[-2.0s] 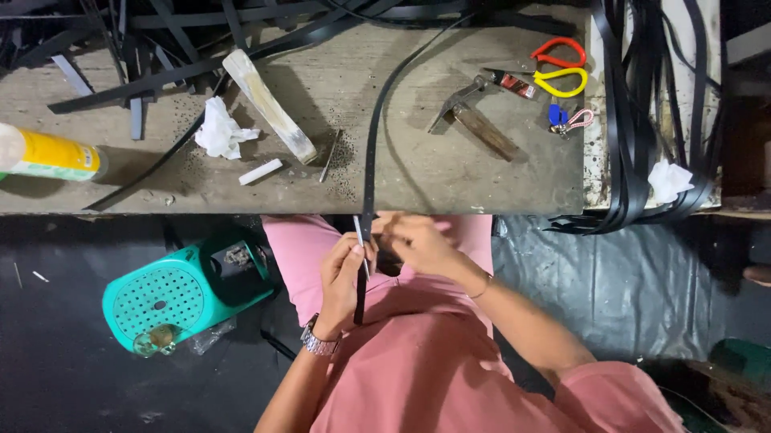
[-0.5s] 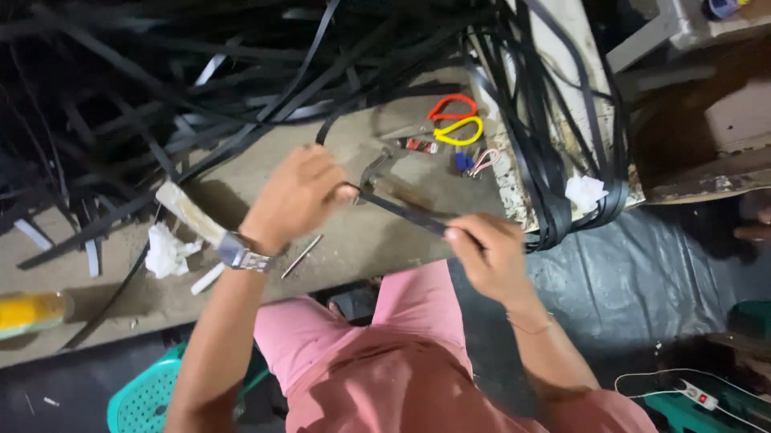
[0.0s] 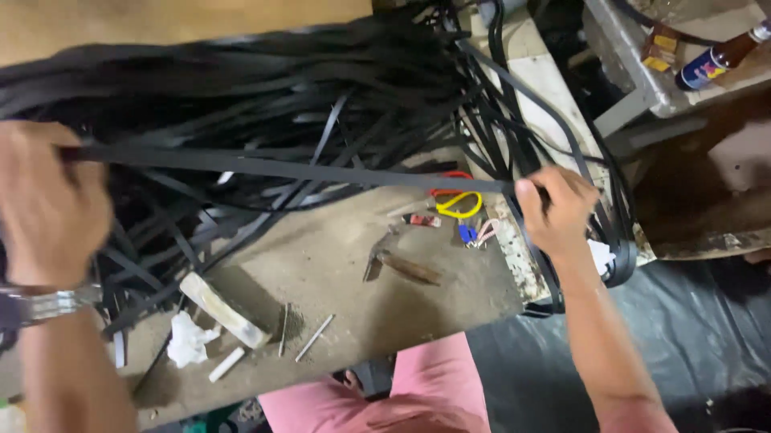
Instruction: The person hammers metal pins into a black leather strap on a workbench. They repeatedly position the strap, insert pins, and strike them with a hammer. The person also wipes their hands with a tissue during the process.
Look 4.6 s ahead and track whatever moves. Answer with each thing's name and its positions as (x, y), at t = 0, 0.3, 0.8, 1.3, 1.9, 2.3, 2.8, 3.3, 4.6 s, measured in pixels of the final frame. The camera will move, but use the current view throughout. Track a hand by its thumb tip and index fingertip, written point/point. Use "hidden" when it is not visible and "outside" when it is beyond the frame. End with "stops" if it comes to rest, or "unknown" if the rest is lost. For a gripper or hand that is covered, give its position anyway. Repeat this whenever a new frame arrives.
long black leather strap: (301, 171) (290, 2) hidden hidden hidden hidden hidden hidden hidden
crumpled white tissue: (600, 255) (600, 255) (600, 255) (600, 255) (600, 255) (587, 251) (573, 254) (478, 305) (446, 339)
right hand: (524, 179)/(528, 191) (438, 49)/(457, 20) (451, 262)/(448, 253) (545, 298)/(557, 288) (590, 278)/(603, 275) (593, 262)/(600, 265) (593, 266)/(591, 268) (516, 312)/(511, 300) (463, 335)/(460, 336)

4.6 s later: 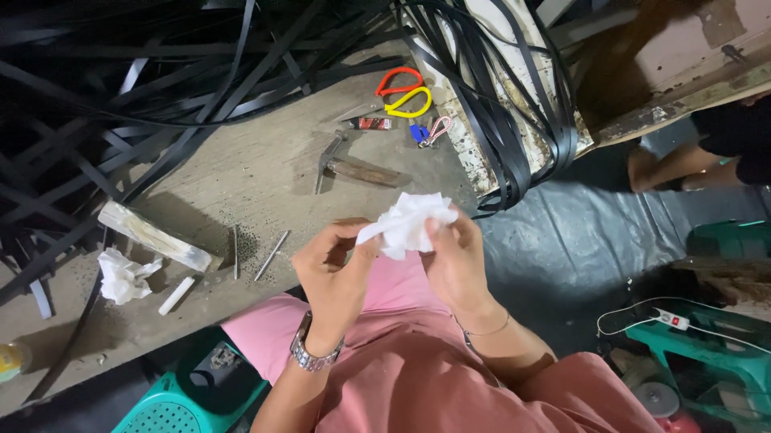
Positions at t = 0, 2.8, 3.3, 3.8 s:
crumpled white tissue: (410, 223) outside outside (454, 387)
left hand: (378, 235)/(376, 237) (463, 423)/(501, 431) (478, 406)/outside (408, 342)/(365, 365)

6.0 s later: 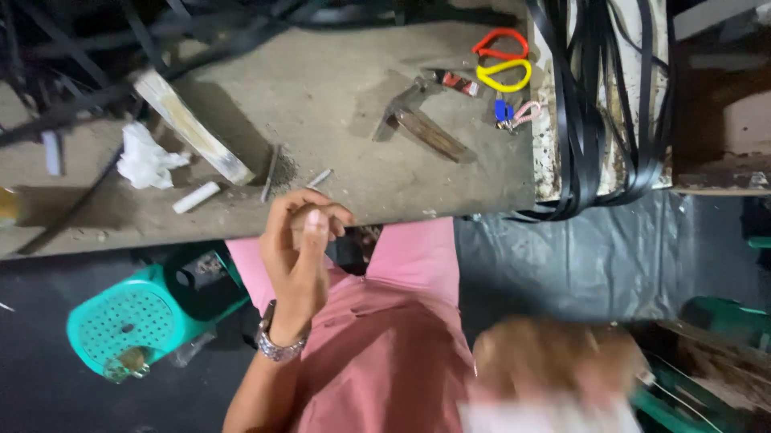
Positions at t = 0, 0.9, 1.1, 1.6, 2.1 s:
crumpled white tissue: (548, 417) hidden hidden (556, 203) (565, 162)
left hand: (318, 214)/(326, 205) (267, 212)/(285, 209) (274, 213)/(289, 208) (308, 205)/(322, 209) (409, 186)/(412, 190)
right hand: (524, 323)/(535, 357) (558, 377)/(547, 404) (543, 397)/(531, 420) (567, 237)/(580, 227) (577, 159)/(581, 151)

